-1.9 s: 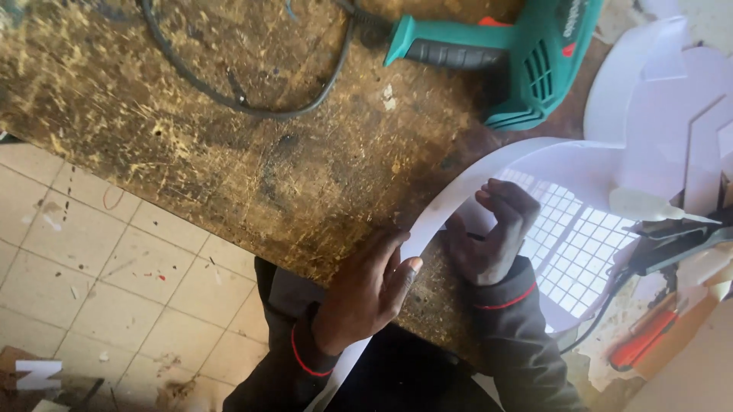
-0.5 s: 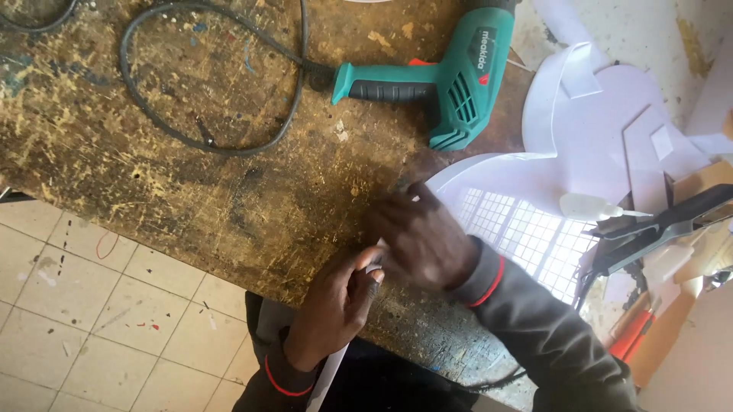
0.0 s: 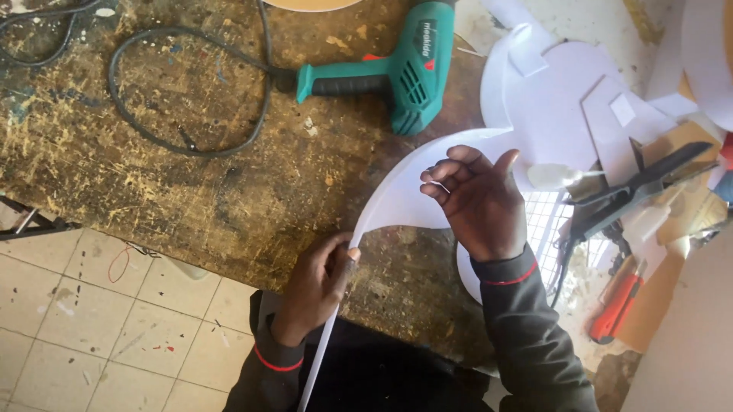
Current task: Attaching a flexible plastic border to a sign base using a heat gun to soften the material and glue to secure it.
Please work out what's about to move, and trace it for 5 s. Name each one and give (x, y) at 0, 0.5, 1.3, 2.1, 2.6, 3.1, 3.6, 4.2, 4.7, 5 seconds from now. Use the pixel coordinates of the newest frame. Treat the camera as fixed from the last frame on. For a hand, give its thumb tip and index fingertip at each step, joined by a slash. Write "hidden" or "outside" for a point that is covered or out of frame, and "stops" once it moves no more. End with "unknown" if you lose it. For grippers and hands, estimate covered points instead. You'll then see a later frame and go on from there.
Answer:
long white plastic border strip: (356, 238) (356, 247) (354, 249) (352, 243) (352, 245) (353, 245) (352, 244) (354, 245) (327, 324) (328, 316)
left hand: (356, 256)/(356, 241) (357, 259)/(357, 248) (353, 255)/(353, 243) (348, 253)/(349, 240) (349, 258)/(351, 242) (353, 251)/(351, 238) (349, 251)/(349, 238) (349, 253)/(352, 243) (340, 275)/(351, 267) (306, 213)/(314, 226)
right hand: (518, 156)/(451, 155) (416, 288)/(408, 266) (407, 342)/(389, 331) (415, 271)/(411, 266) (413, 269)/(409, 265) (415, 274)/(411, 268) (463, 269)/(472, 235) (427, 259)/(423, 235) (246, 285)/(242, 268) (75, 188)/outside

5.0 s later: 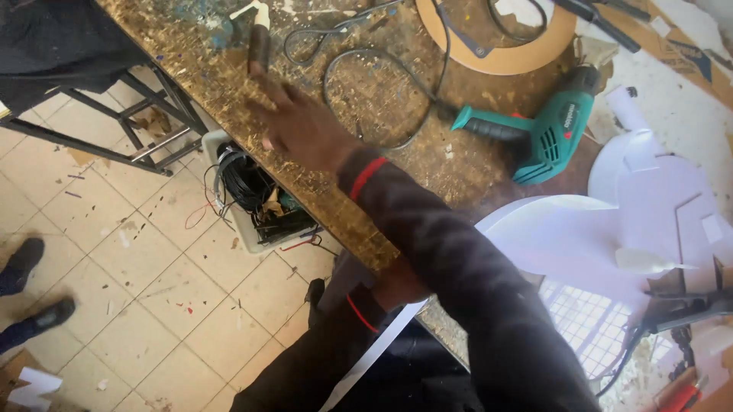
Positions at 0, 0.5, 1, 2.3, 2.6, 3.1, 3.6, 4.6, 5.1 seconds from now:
long white plastic border strip: (412, 309) (419, 290) (425, 266) (455, 256) (456, 254) (455, 256) (457, 259) (464, 260) (465, 259)
brown spray bottle: (259, 44) (318, 108) (359, 150) (607, 283) (632, 286) (648, 298) (638, 302) (673, 371) (664, 383)
left hand: (425, 217)/(423, 230) (441, 222)/(446, 227) (439, 243)/(449, 241) (458, 257)/(455, 252) (457, 257)/(454, 251) (461, 256)/(452, 249) (463, 258)/(458, 254) (465, 265)/(461, 259) (469, 261)/(463, 257)
right hand: (277, 137)/(241, 100) (339, 139)/(332, 111) (363, 172)/(355, 140) (641, 270)/(591, 285) (675, 276)/(610, 288) (696, 300)/(632, 297) (667, 299)/(629, 310) (671, 369)/(720, 377) (608, 326)/(625, 317)

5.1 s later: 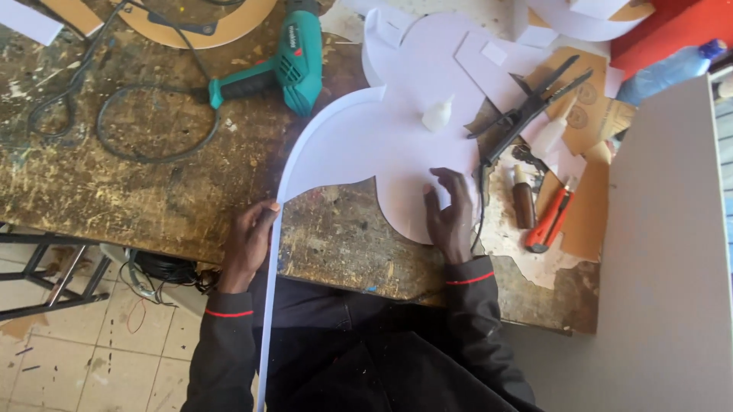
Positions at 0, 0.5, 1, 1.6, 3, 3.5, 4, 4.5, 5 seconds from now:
long white plastic border strip: (279, 206) (281, 206) (279, 204) (258, 183) (279, 200) (279, 207) stops
left hand: (276, 204)/(284, 205) (277, 206)/(283, 205) (275, 209)/(285, 204) (257, 188)/(272, 180) (275, 210)/(285, 206) (275, 211)/(285, 210) (273, 214)/(285, 212) (276, 211)/(263, 193) (274, 214)/(262, 194)
right hand: (430, 185)/(433, 170) (389, 197)/(395, 177) (381, 186)/(382, 174) (277, 218)/(270, 184) (314, 170)/(312, 160) (358, 199)/(362, 174) stops

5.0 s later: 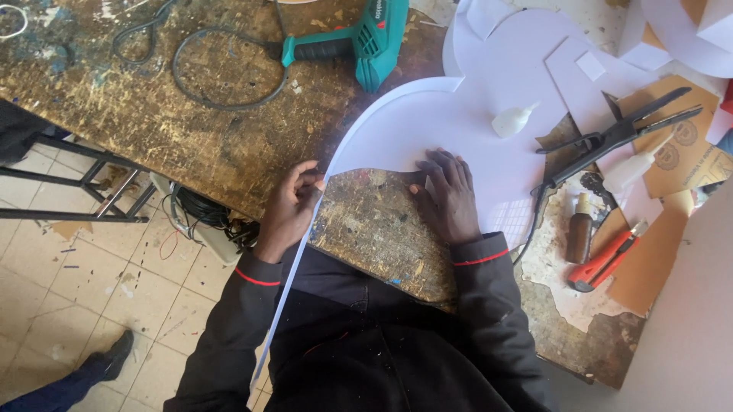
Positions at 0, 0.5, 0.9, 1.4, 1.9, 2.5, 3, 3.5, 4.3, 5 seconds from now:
small white glue bottle: (511, 121) (511, 121) (511, 121) (511, 121) (511, 121) (511, 121) (511, 121) (520, 142) (607, 186) (602, 182)
left hand: (321, 184)/(314, 162) (322, 184)/(316, 170) (324, 185)/(319, 177) (322, 183)/(322, 178) (322, 185)/(320, 175) (323, 188)/(319, 177) (322, 190)/(320, 181) (320, 191)/(322, 183) (320, 192)/(318, 180) (315, 189)/(312, 171)
right hand: (410, 187)/(418, 164) (409, 185)/(417, 163) (406, 184)/(415, 161) (406, 181)/(415, 158) (403, 185)/(416, 151) (401, 193)/(413, 157) (457, 167)/(466, 154) (508, 149)/(528, 132) (611, 203)/(666, 193) (555, 214)/(568, 202)

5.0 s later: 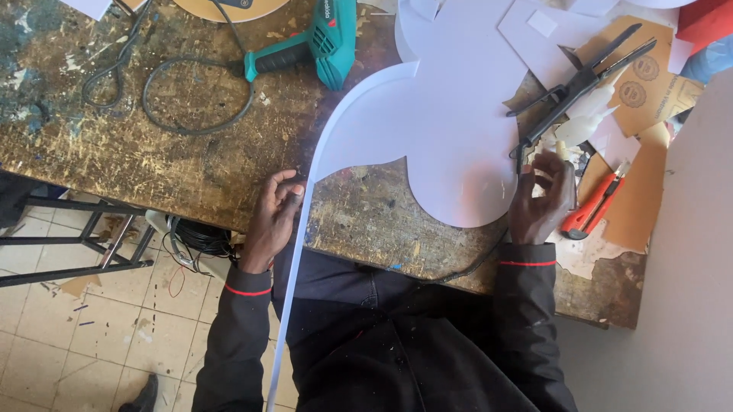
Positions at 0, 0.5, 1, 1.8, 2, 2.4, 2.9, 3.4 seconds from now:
white butterfly-shaped sign base: (449, 101) (449, 101) (449, 101) (449, 101) (449, 101) (449, 101) (449, 101) (421, 109)
long white plastic border strip: (310, 187) (310, 190) (309, 182) (309, 182) (309, 182) (309, 182) (309, 182) (270, 190)
teal heat gun: (331, 38) (331, 38) (331, 38) (317, 2) outside outside outside outside
left hand: (298, 189)/(293, 174) (308, 195)/(296, 172) (306, 137)/(294, 124) (340, 36)/(282, 6) (340, 29)/outside (357, 5)/outside (385, 93)/(381, 70) (359, 73)/(358, 65)
right hand: (533, 168)/(542, 153) (464, 180)/(474, 164) (454, 192)/(478, 165) (441, 187)/(463, 159) (440, 182)/(463, 156) (444, 177)/(464, 150) (443, 181)/(464, 157) (418, 205)/(436, 174)

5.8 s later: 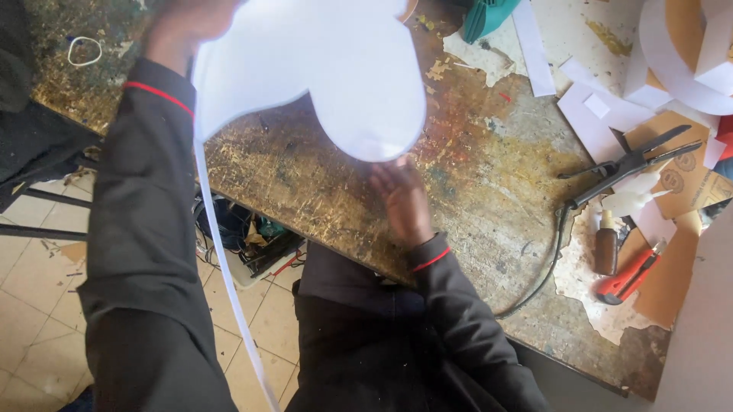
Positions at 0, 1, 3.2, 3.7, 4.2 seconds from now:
white butterfly-shaped sign base: (326, 34) (497, 12) outside outside outside
long white plastic border strip: (199, 147) (317, 144) outside outside (434, 10)
left hand: outside (363, 67)/(375, 65) outside outside outside
right hand: (397, 163)/(384, 154) (566, 144)/(551, 129) unknown

